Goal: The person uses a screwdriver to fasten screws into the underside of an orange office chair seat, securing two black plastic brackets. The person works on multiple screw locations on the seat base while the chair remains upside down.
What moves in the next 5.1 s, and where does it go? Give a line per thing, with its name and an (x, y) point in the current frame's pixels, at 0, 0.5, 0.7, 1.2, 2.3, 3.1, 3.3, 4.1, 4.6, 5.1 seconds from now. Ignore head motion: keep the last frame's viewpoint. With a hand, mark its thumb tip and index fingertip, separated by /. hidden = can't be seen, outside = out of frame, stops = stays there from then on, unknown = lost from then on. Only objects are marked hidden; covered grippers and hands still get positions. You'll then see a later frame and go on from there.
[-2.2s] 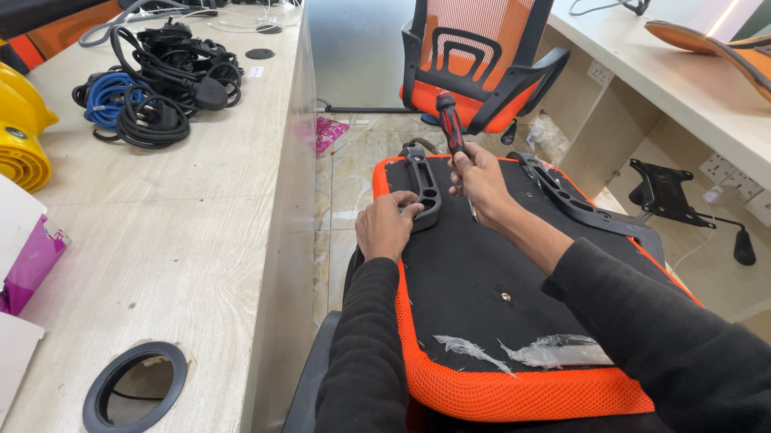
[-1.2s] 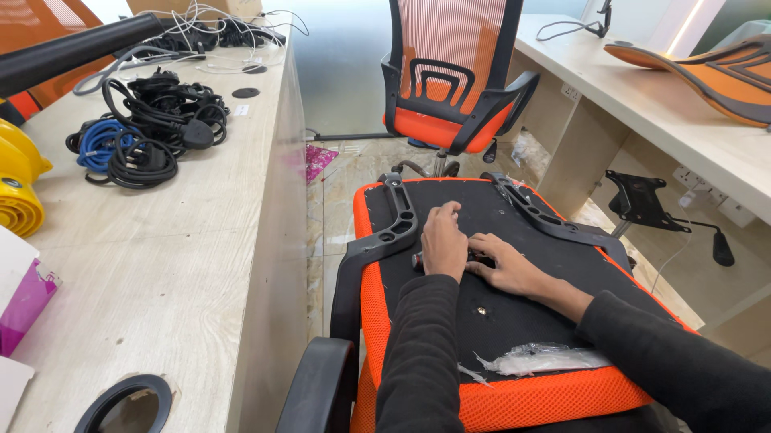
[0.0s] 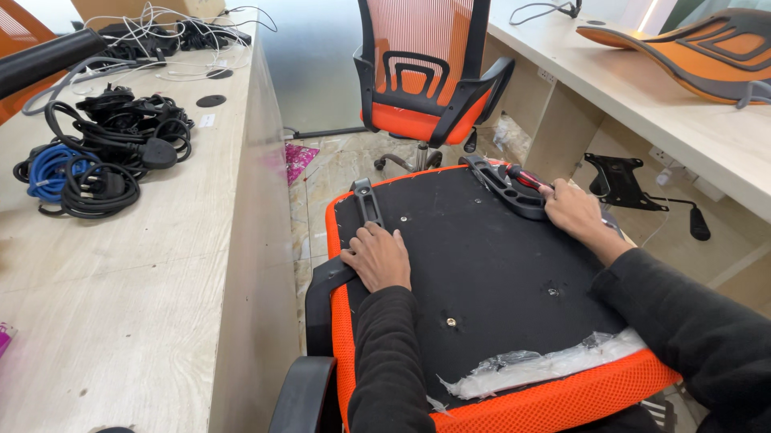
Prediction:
red and black screwdriver: (545, 189) (555, 208) (562, 212) (567, 206) (508, 142) (505, 146) (503, 147) (493, 145) (499, 146) (500, 148)
orange chair seat with black underside and brackets: (482, 280) (483, 291) (486, 294) (490, 295) (485, 292) stops
left hand: (395, 231)/(365, 224) (395, 244)/(369, 250) (399, 251)/(373, 258) (404, 248)/(381, 241) (470, 207)/(470, 210) (478, 204)/(478, 206) (477, 205)/(479, 201) (492, 198)/(488, 204) stops
right hand: (543, 185)/(555, 193) (557, 211)/(571, 218) (564, 214)/(578, 222) (563, 204)/(577, 214) (504, 145)/(500, 147) (503, 150)/(497, 152) (501, 154)/(495, 154) (489, 145)/(486, 139) (501, 139)/(492, 149) (502, 149)/(493, 149)

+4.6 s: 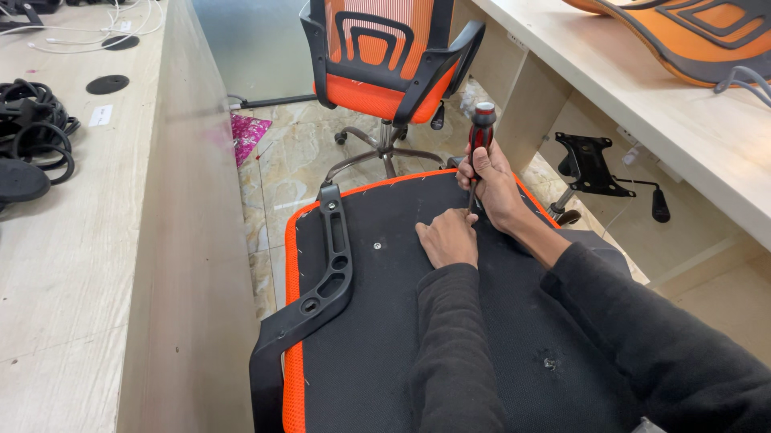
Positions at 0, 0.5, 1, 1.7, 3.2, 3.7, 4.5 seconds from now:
red and black screwdriver: (478, 153) (478, 153) (466, 167) (457, 168) (475, 162) stops
right hand: (480, 146)/(469, 155) (481, 156)/(470, 154) (456, 181)/(456, 171) (454, 182)/(456, 169) (470, 174)/(472, 166) (475, 172)/(464, 167) (469, 172)/(469, 163)

